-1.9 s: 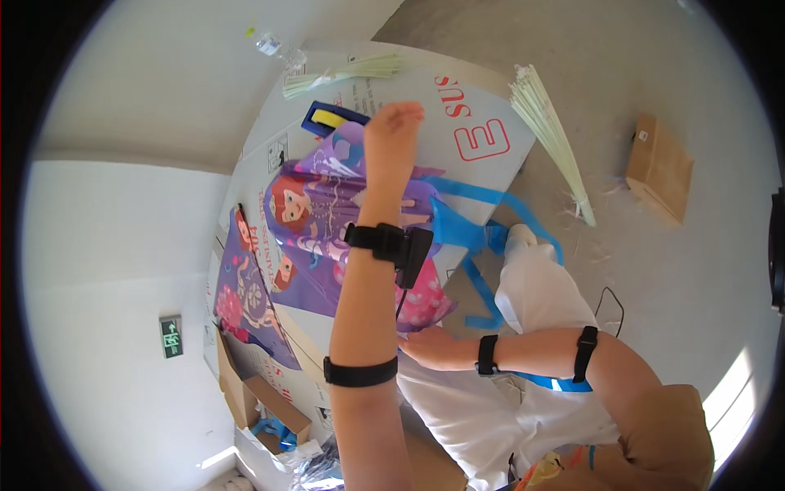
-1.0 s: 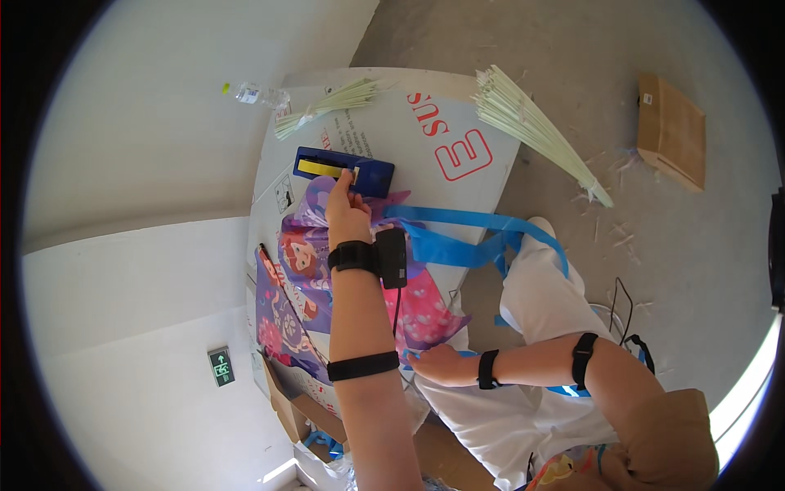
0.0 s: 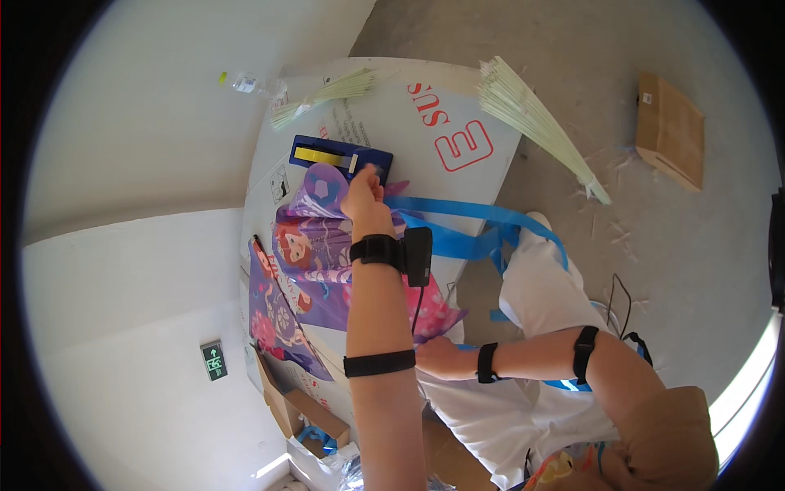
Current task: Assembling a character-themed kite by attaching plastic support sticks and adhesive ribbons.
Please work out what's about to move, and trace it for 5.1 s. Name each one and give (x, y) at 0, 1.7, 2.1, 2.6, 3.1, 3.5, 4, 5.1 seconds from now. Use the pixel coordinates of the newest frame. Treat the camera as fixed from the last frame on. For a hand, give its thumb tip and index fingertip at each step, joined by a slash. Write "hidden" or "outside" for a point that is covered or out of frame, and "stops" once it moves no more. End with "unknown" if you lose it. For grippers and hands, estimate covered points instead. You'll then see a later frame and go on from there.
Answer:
purple princess kite: (350, 258) (366, 274) (369, 274) (370, 274) (370, 274) (360, 279) (356, 255) (347, 274)
narrow blue ribbon tail: (564, 385) (576, 370) (581, 370) (580, 366) (579, 362) (539, 345) (535, 290) (511, 336)
bunch of blue ribbons: hidden hidden hidden hidden hidden (453, 352) (673, 365) outside
left hand: (364, 159)/(367, 167) (398, 340)/(402, 320) (401, 338)/(401, 318) (403, 331)/(399, 312) (388, 332)/(378, 323) (418, 354)/(410, 328) (422, 339)/(403, 317) outside
right hand: (420, 360)/(413, 351) (437, 346)/(417, 336) (443, 343)/(418, 335) (440, 341)/(414, 333) (445, 340)/(416, 333) (438, 344)/(421, 335) (699, 324)/(679, 297) outside

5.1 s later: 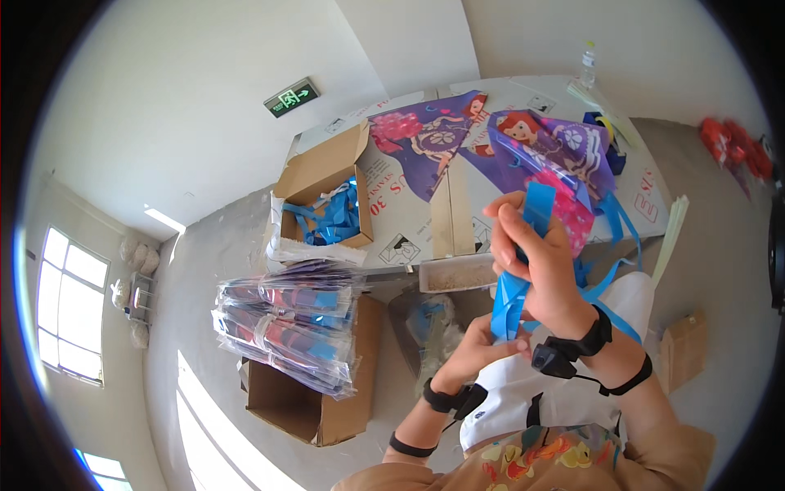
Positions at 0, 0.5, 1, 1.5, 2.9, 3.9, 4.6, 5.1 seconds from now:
purple princess kite: (558, 160) (558, 160) (558, 160) (558, 160) (556, 170) (507, 265) (514, 261) (524, 240)
narrow blue ribbon tail: (613, 317) (613, 317) (613, 317) (613, 317) (592, 284) (575, 370) stops
bunch of blue ribbons: (518, 270) (299, 181) (333, 208) (333, 217) stops
wide blue ribbon tail: (611, 221) (611, 221) (611, 221) (611, 221) (611, 221) (586, 308) (620, 206) (620, 206)
left hand: (527, 343)/(533, 320) (313, 153)/(309, 163) (330, 217)/(324, 227) (371, 249)/(366, 263) (508, 219)/(506, 226) (384, 370)/(379, 359) (469, 243)/(470, 240) (475, 198)/(486, 190)
right hand: (508, 210)/(485, 215) (552, 315)/(544, 291) (558, 344)/(554, 336) (564, 365)/(566, 365) (589, 308)/(591, 291) (591, 307)/(595, 302) (563, 322)/(571, 300) (582, 261)/(588, 245)

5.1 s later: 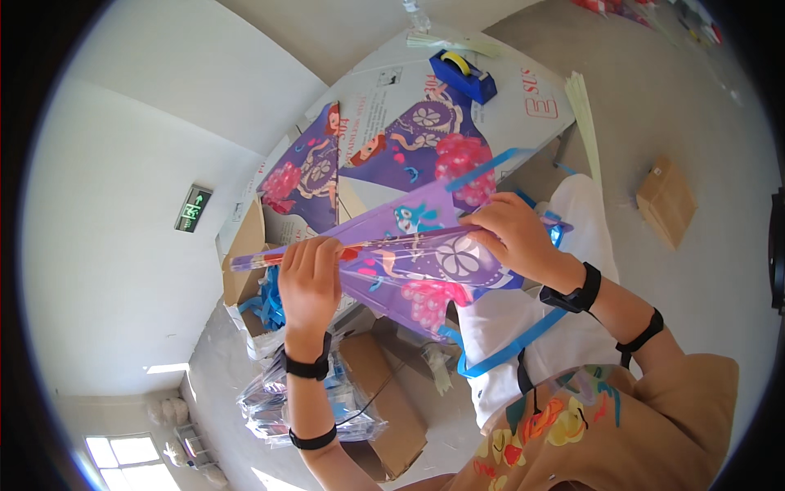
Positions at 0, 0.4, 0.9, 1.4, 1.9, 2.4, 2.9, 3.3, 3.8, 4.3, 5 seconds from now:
purple princess kite: (405, 255) (408, 207) (406, 84) (413, 87) (353, 67) (419, 135) (409, 144) (407, 161) (394, 167) (399, 168) (455, 129)
wide blue ribbon tail: (552, 223) (552, 223) (552, 223) (552, 223) (552, 223) (552, 223) (552, 223) (552, 223) (552, 223) (552, 223) (523, 156)
left hand: (340, 250)/(340, 240) (238, 239)/(238, 223) (169, 141)/(177, 129) (233, 112)/(235, 116) (252, 237)/(242, 233) (386, 255)/(385, 248) (393, 266)/(390, 250) (410, 259)/(409, 243) (410, 265)/(388, 250) (408, 267)/(383, 251) (447, 221)/(438, 206)
right hand: (477, 232)/(474, 215) (495, 115)/(487, 104) outside outside (485, 34)/(471, 9) (494, 177)/(486, 170) (486, 192)/(477, 187) (490, 198)/(479, 191) (455, 232)/(443, 218) (459, 232)/(448, 212) (521, 183)/(521, 166)

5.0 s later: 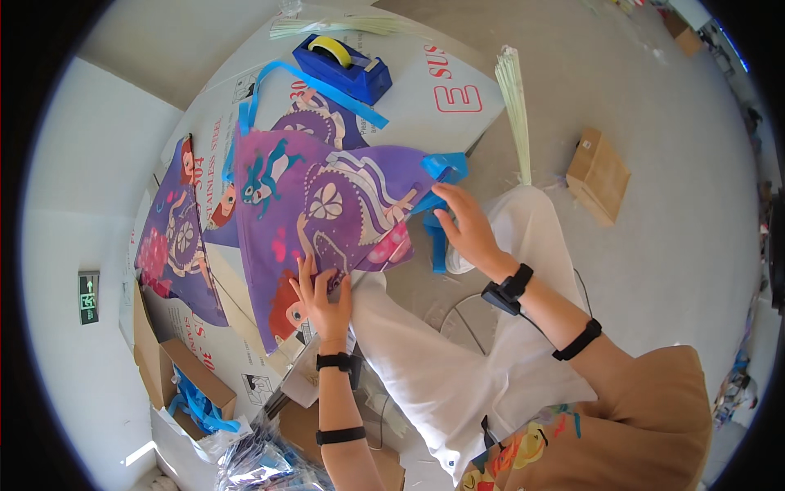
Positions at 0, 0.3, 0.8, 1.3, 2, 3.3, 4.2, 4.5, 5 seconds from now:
purple princess kite: (319, 215) (319, 210) (315, 208) (311, 213) (310, 215) (301, 216) (305, 205) stops
wide blue ribbon tail: (439, 190) (440, 188) (427, 155) (493, 117) (539, 96) (325, 249) (382, 201) (391, 217) (390, 218)
left hand: (346, 277)/(330, 263) (342, 282)/(342, 274) (304, 290)/(306, 284) (320, 286)/(319, 282) (336, 298)/(337, 276) (275, 297)/(256, 283) (285, 288)/(280, 275) (286, 284)/(282, 275) (287, 282)/(284, 278)
right hand: (436, 214)/(434, 191) (410, 239)/(400, 236) (411, 137)/(399, 132) (563, 40)/(549, 26) (620, 8)/(607, 2) (229, 296)/(228, 298) (469, 87)/(451, 91) (446, 152)/(445, 170) (441, 151)/(436, 164)

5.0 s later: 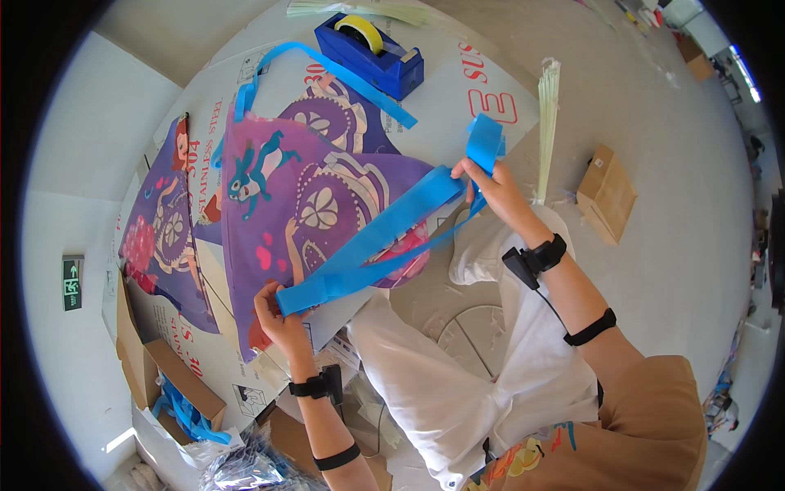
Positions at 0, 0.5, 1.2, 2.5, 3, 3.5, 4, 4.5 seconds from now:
wide blue ribbon tail: (399, 227) (395, 226) (398, 243) (399, 220) (402, 221) (358, 252) (359, 255) (355, 258)
left hand: (282, 290)/(278, 286) (283, 299)/(276, 291) (285, 305)/(277, 292) (336, 286)/(316, 251) (351, 289)/(341, 258) (353, 288)/(336, 259) (343, 297)/(326, 276) (323, 304)/(323, 294)
right hand: (464, 161)/(455, 174) (443, 159)/(431, 161) (469, 135)/(439, 143) (495, 118)/(470, 117) (517, 110)/(500, 103) (374, 235)/(348, 213) (379, 268)/(352, 221) (378, 270)/(354, 219)

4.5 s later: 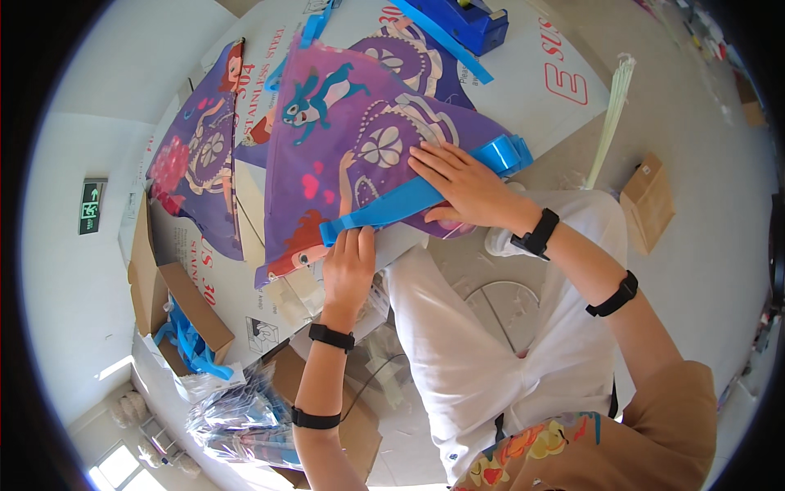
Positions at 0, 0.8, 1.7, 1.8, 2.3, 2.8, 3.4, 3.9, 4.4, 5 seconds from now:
wide blue ribbon tail: (415, 196) (414, 190) (510, 133) stops
left hand: (364, 243)/(366, 232) (361, 226)/(361, 216) (355, 213)/(346, 217) (351, 215)/(342, 212) (369, 228)/(361, 202) (370, 230)/(361, 201) (366, 229)/(355, 201) (360, 230)/(356, 207) stops
right hand: (429, 218)/(415, 160) (428, 213)/(412, 157) (449, 171)/(446, 159) (448, 174)/(448, 160) (455, 162)/(457, 149) (490, 120)/(484, 114) (470, 205)/(474, 155) (490, 164)/(476, 137) (482, 139)/(484, 135) (549, 143)/(538, 127)

